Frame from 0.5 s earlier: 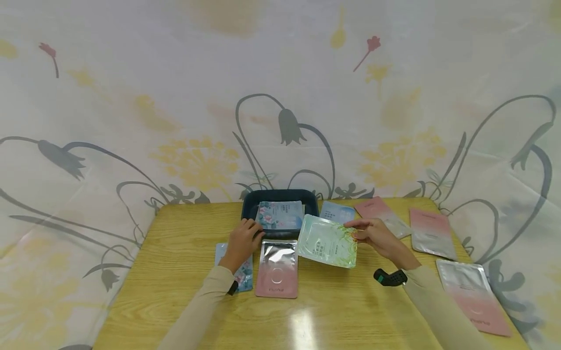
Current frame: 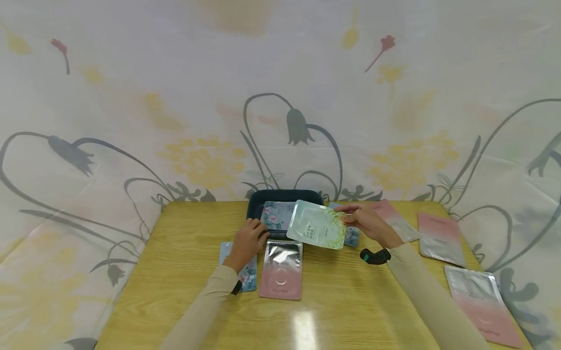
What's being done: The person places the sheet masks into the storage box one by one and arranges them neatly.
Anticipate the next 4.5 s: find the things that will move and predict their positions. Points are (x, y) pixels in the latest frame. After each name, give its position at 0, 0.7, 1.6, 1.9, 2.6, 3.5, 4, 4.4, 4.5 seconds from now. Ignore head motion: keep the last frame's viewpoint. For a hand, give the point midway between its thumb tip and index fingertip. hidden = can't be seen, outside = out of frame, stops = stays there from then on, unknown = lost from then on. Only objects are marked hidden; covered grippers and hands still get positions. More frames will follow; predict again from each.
green sheet mask packet: (316, 225) (299, 213) (287, 217) stops
right hand: (340, 212) (320, 201) (304, 203) (304, 207) (307, 207) (357, 231) (390, 242) (407, 247) (417, 249)

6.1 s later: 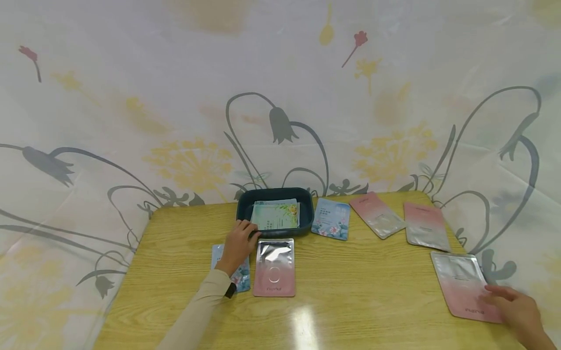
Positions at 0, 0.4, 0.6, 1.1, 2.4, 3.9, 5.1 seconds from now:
pink and silver sheet mask packet: (466, 286) (462, 284) (458, 282) (455, 279) (402, 252) (333, 229) (300, 207)
right hand: (481, 291) (483, 297) (481, 297) (476, 296) (429, 261) (359, 225) (322, 198)

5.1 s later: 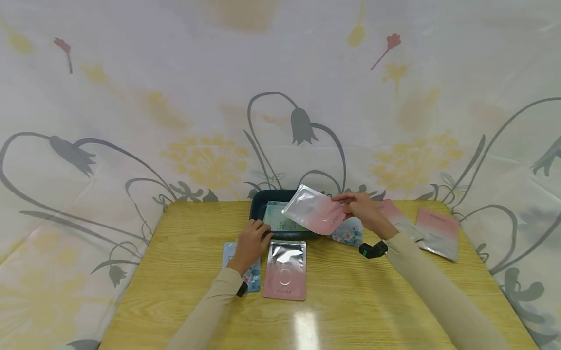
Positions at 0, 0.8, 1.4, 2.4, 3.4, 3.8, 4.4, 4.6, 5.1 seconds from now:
pink and silver sheet mask packet: (315, 210) (291, 214) stops
right hand: (338, 203) (310, 200) (304, 204) (304, 214) (317, 255) (313, 269) (301, 282) (302, 282) (306, 279)

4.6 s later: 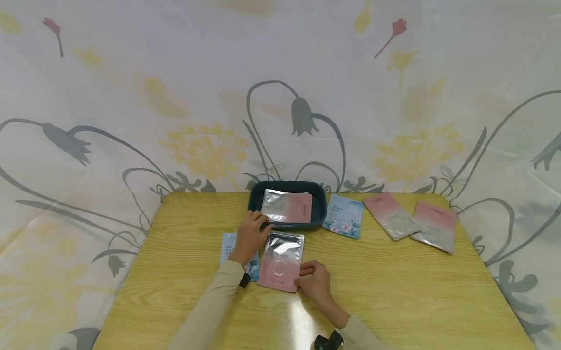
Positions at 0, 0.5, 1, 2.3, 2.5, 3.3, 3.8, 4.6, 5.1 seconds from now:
pink and silver sheet mask packet: (281, 262) (284, 260) (284, 260) (293, 268) (299, 265) (314, 245) (314, 227) (308, 209) (298, 205)
right hand: (300, 274) (304, 270) (305, 270) (321, 265) (327, 261) (343, 239) (342, 220) (333, 201) (321, 194)

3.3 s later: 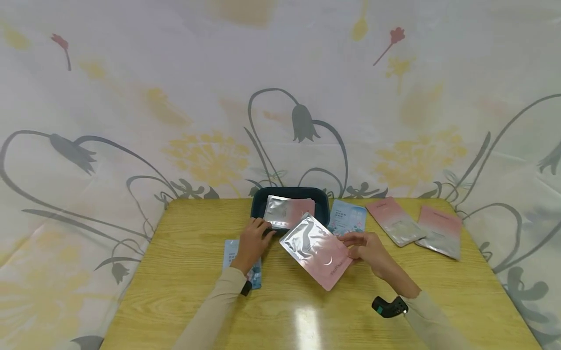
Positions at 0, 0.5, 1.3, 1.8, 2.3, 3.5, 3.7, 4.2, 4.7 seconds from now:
pink and silver sheet mask packet: (316, 251) (317, 233) (310, 215) (300, 211) (295, 210) (295, 215) stops
right hand: (346, 245) (345, 226) (335, 206) (323, 200) (316, 196) (312, 201) (310, 203) (311, 209) (328, 219)

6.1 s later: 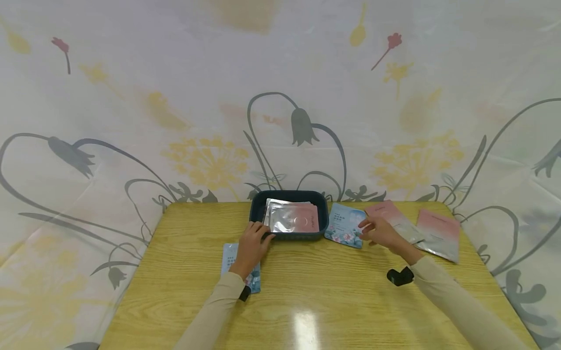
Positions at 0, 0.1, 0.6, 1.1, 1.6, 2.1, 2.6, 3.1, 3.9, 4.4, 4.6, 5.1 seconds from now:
blue floral sheet mask packet: (345, 226) (345, 226) (346, 225) (347, 225) (346, 224) (346, 224) (349, 225) (357, 224) (361, 219) (357, 218) (356, 218) (348, 216)
right hand: (359, 230) (360, 230) (359, 233) (361, 233) (359, 232) (360, 229) (365, 226) (372, 221) (379, 216) (375, 212) (375, 210) (368, 207)

